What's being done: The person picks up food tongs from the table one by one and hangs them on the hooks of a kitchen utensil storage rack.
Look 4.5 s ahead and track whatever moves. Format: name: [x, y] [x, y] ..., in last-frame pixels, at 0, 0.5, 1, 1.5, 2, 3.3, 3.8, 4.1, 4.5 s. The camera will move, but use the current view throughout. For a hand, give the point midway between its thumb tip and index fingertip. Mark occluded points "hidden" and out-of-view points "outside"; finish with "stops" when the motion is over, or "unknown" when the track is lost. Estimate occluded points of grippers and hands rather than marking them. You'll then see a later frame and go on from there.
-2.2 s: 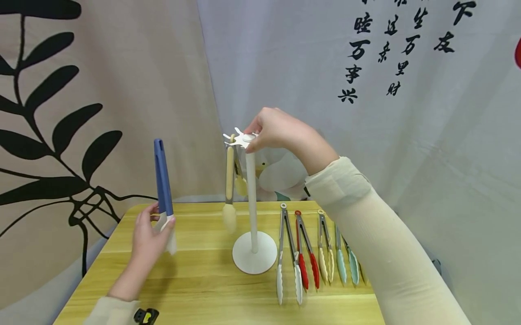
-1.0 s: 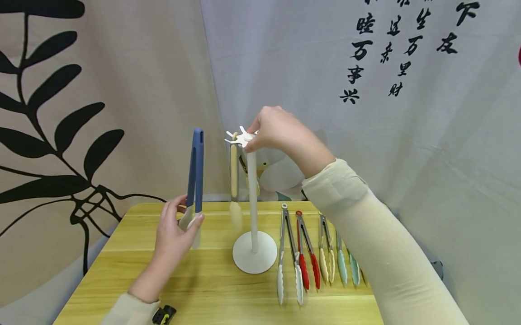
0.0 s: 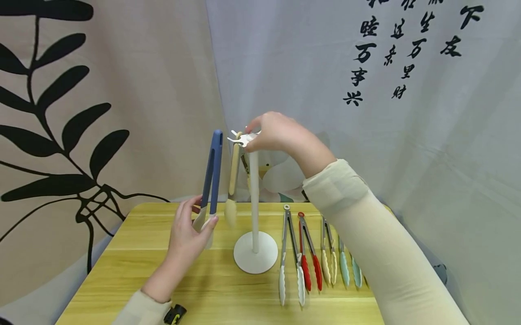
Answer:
blue tongs with white tips: [212, 187] [215, 186] [215, 185] [213, 184] [218, 173] [224, 175] [224, 177] [228, 176] [230, 178]
left hand: [206, 207] [209, 207] [209, 206] [210, 204] [214, 194] [218, 193] [218, 194] [222, 193] [224, 194]

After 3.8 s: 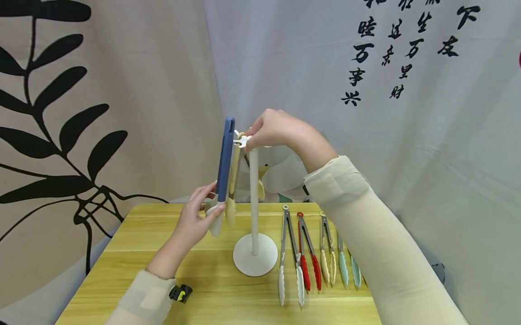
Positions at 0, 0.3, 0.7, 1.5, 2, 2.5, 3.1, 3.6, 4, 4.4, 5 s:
blue tongs with white tips: [223, 177] [227, 177] [229, 178] [233, 180] [235, 180] [233, 179] stops
left hand: [216, 194] [220, 194] [222, 194] [230, 198] [232, 196] [231, 195] [229, 192] [214, 162] [226, 130] [248, 139] [249, 139]
right hand: [240, 147] [241, 146] [241, 146] [241, 146] [241, 145] [243, 132] [268, 125] [284, 161] [282, 195] [281, 225] [279, 242]

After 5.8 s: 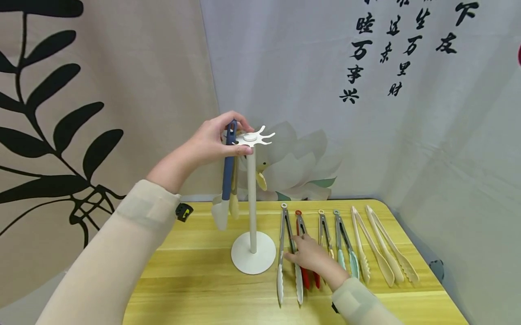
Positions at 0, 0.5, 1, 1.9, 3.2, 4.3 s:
right hand: [283, 246] [278, 247] [278, 252] [276, 248] [276, 245] [275, 235]

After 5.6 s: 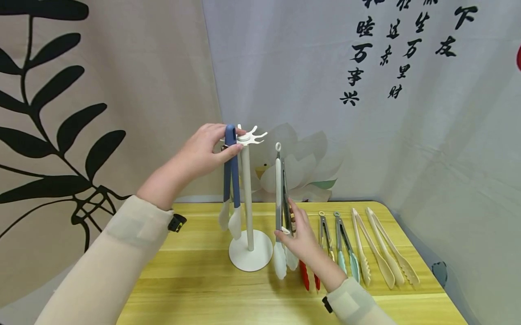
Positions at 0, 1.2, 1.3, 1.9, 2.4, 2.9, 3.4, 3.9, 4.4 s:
steel tongs with white tips: [283, 214] [282, 203] [282, 202] [278, 198] [277, 198] [278, 198] [274, 199] [273, 200] [268, 199]
right hand: [277, 215] [276, 213] [276, 213] [275, 213] [274, 212] [273, 212] [271, 213] [269, 213] [265, 216]

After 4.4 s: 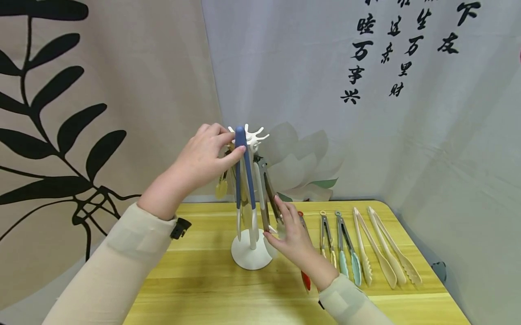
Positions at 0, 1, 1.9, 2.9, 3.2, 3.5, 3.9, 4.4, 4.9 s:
steel tongs with white tips: [268, 200] [254, 201] stops
red and steel tongs: [308, 253] [308, 253] [307, 251] [306, 251] [305, 251] [303, 250] [301, 246] [297, 244] [293, 231]
left hand: [237, 146] [237, 149] [244, 141] [245, 147] [245, 147] [247, 141] stops
right hand: [265, 216] [276, 220] [297, 242] [298, 248] [297, 248] [297, 246] [293, 241] [289, 238] [287, 226]

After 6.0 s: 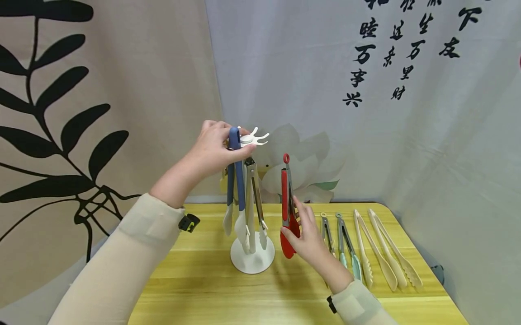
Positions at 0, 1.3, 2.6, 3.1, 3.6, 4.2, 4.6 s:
red and steel tongs: [289, 207] [276, 190] [271, 191] stops
right hand: [282, 212] [272, 199] [267, 200] stops

